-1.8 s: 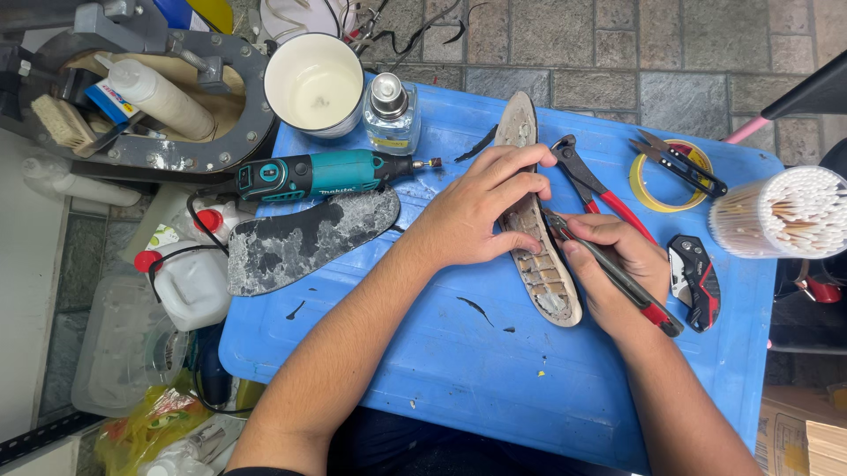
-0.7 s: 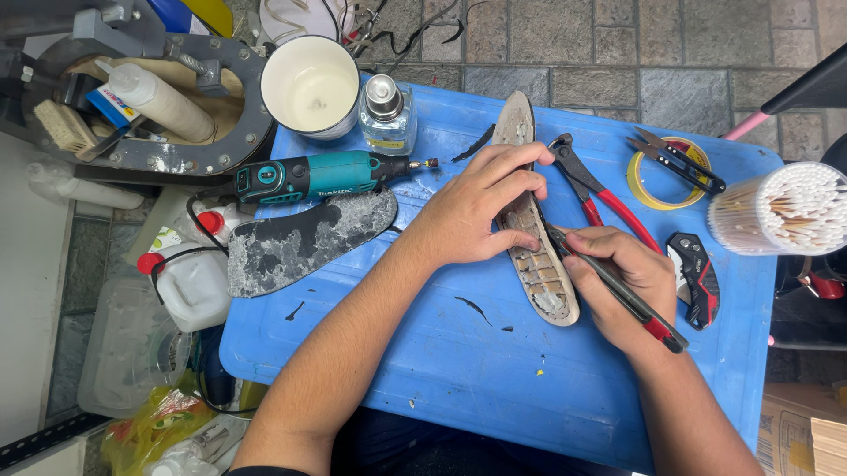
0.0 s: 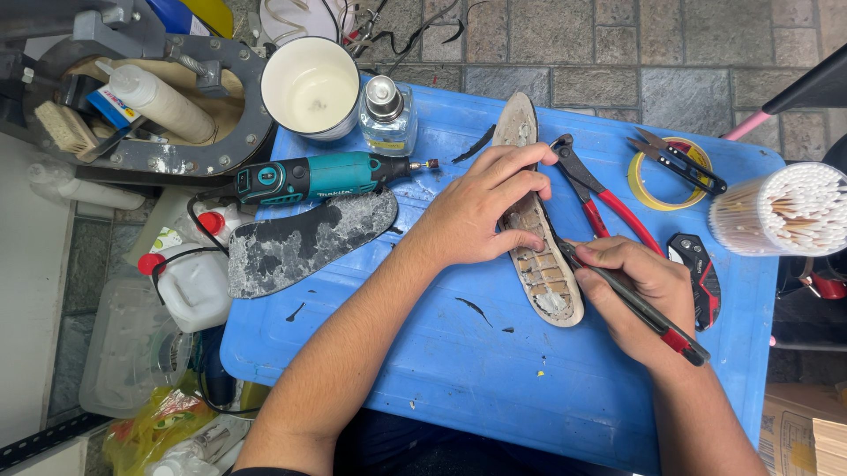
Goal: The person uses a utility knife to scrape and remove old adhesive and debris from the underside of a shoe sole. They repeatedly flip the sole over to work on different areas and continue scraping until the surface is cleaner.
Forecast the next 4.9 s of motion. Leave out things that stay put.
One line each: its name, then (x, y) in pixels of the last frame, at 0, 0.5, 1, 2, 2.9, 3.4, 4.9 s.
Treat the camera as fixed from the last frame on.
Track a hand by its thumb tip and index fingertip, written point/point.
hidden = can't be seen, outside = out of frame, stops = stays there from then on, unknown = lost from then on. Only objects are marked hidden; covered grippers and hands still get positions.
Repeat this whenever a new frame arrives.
slim black and red utility knife: (635, 303) (646, 310) (656, 318) (682, 325) (623, 255) (623, 269) (624, 279)
right hand: (581, 271)/(583, 259) (591, 281)/(589, 267) (598, 289)/(599, 277) (627, 294)/(627, 279) (575, 236)/(576, 221) (573, 244)/(575, 228) (579, 251)/(583, 239)

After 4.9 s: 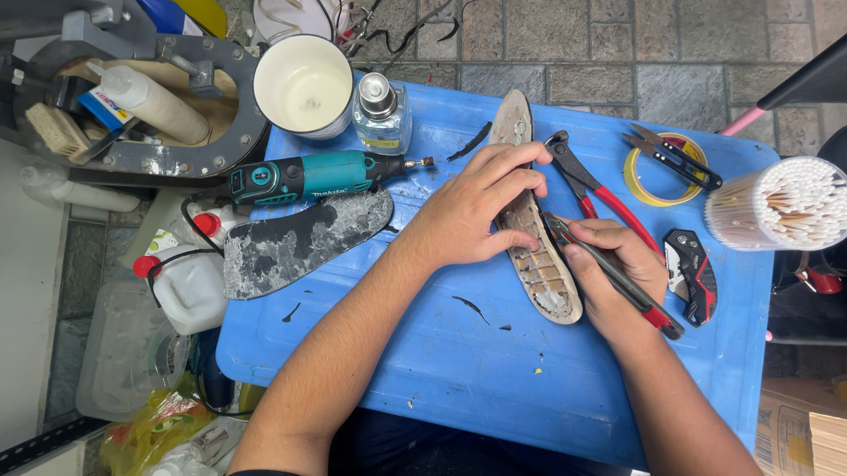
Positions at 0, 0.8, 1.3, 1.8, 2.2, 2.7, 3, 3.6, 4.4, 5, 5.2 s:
slim black and red utility knife: (617, 276) (613, 278) (611, 278) (613, 277) (623, 278) (638, 283) (646, 287) (653, 301) (655, 313) (659, 321) (665, 326)
right hand: (572, 249)/(575, 237) (569, 249)/(572, 237) (568, 249)/(573, 236) (570, 247)/(573, 237) (575, 253)/(578, 241) (585, 261)/(585, 247) (593, 267)/(590, 253) (605, 279)/(597, 266) (606, 290)/(601, 281) (611, 299)/(605, 288) (612, 302)/(609, 291)

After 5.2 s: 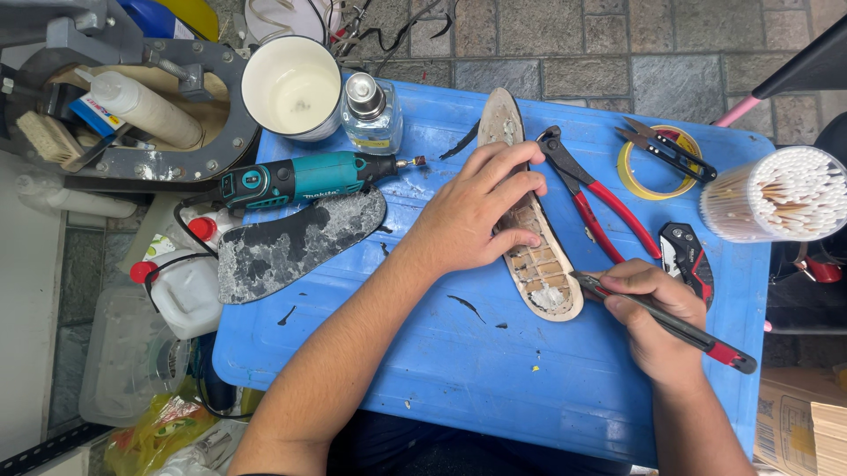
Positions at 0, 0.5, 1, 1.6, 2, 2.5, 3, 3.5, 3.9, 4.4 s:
slim black and red utility knife: (664, 320) (627, 288) (628, 293) (633, 277) (646, 284) (653, 299) (657, 305) (660, 313) (643, 327) (647, 320)
left hand: (537, 249)/(537, 194) (533, 249)/(532, 194) (534, 248)/(531, 195) (535, 247)/(531, 195) (537, 249)/(533, 198) (541, 247)/(534, 197) (542, 248)/(535, 198) (542, 247)/(539, 194) (531, 248)/(533, 206) (554, 242)/(542, 211)
right hand: (610, 296)/(607, 285) (582, 264)/(585, 252) (580, 266)/(583, 256) (579, 255)/(578, 247) (590, 264)/(588, 255) (598, 276)/(595, 268) (601, 282)/(598, 279) (604, 292)/(601, 286) (590, 293)/(593, 283) (594, 289)/(599, 281)

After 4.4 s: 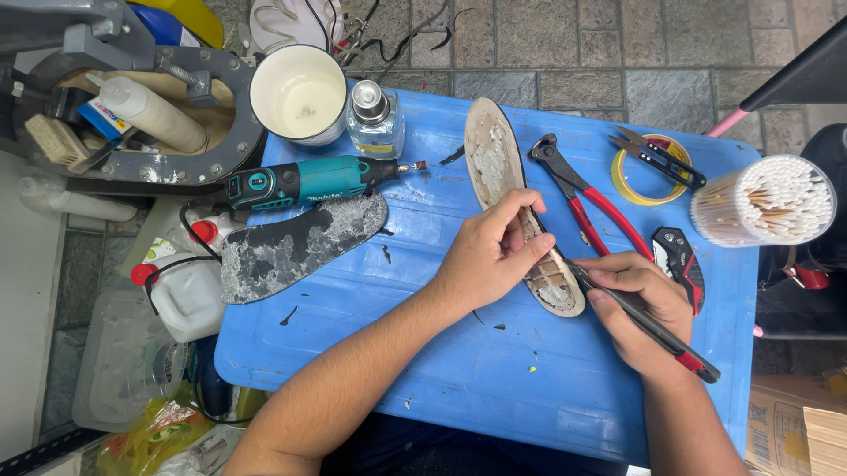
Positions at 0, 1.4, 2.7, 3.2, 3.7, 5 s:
slim black and red utility knife: (642, 320) (635, 285) (651, 310) (669, 310) (624, 265) (610, 264)
left hand: (551, 243)/(539, 213) (546, 240)/(537, 214) (553, 237)/(539, 211) (550, 235)/(539, 215) (526, 228)/(534, 205) (529, 221)/(537, 184)
right hand: (590, 289)/(595, 281) (576, 266)/(577, 253) (590, 284)/(590, 282) (610, 283)/(617, 283) (576, 243)/(582, 232) (559, 236)/(566, 231)

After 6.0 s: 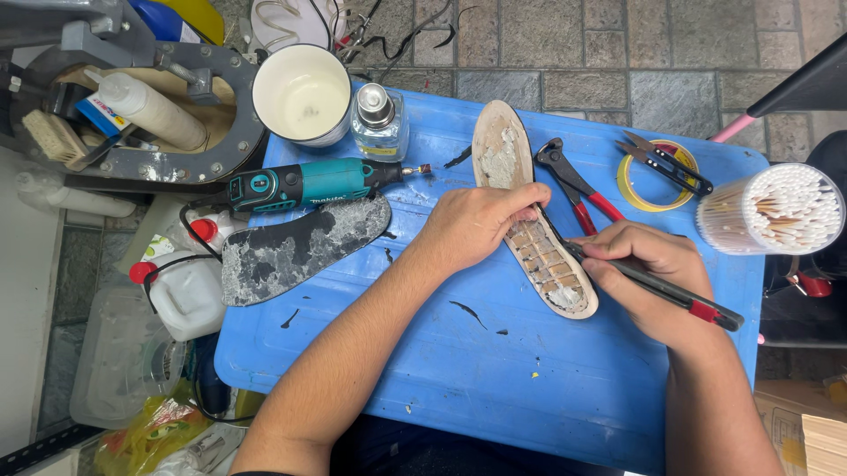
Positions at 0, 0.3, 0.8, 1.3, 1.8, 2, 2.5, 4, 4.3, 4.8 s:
beige shoe sole: (521, 213) (522, 214) (523, 216) (523, 217) (526, 216) (526, 215) (528, 217) (532, 219) stops
slim black and red utility knife: (652, 283) (661, 295) (642, 329) (613, 348) (656, 309) (663, 308) (655, 324) (667, 308) (671, 304) (658, 309)
left hand: (537, 215)/(543, 200) (538, 213)/(543, 199) (550, 238)/(543, 213) (570, 250)/(549, 210) (570, 253)/(552, 205) (571, 253)/(552, 207) (566, 253)/(549, 209) (572, 251)/(548, 218) (569, 251)/(559, 211) (551, 295)/(564, 256)
right hand: (587, 262)/(598, 266) (595, 274)/(606, 281) (588, 296)/(591, 290) (577, 324)/(572, 310) (606, 289)/(607, 282) (609, 288)/(613, 284) (601, 292)/(610, 292) (605, 289)/(609, 293) (611, 284)/(614, 282) (602, 298)/(603, 291)

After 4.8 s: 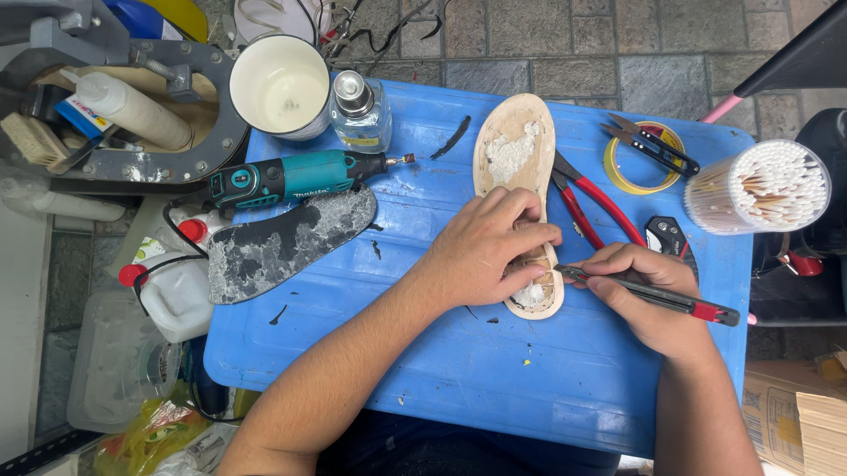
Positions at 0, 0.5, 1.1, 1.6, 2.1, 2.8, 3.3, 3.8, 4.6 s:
beige shoe sole: (524, 208) (503, 203) (496, 210) (494, 213) (498, 223) (492, 217) stops
slim black and red utility knife: (647, 292) (676, 289) (612, 293) (603, 292) (606, 304) (582, 248) (576, 237) (567, 243) (578, 254)
left hand: (540, 281)/(551, 242) (541, 269)/(550, 247) (545, 239)/(542, 230) (527, 222)/(527, 222) (504, 229)/(501, 226) (496, 248)/(508, 187) stops
right hand: (592, 284)/(592, 277) (628, 262)/(622, 259) (555, 269)/(554, 250) (555, 268)/(557, 252) (560, 281)/(564, 262) (539, 231)/(540, 219) (531, 219)/(532, 208) (526, 224)/(527, 214) (535, 236)/(535, 231)

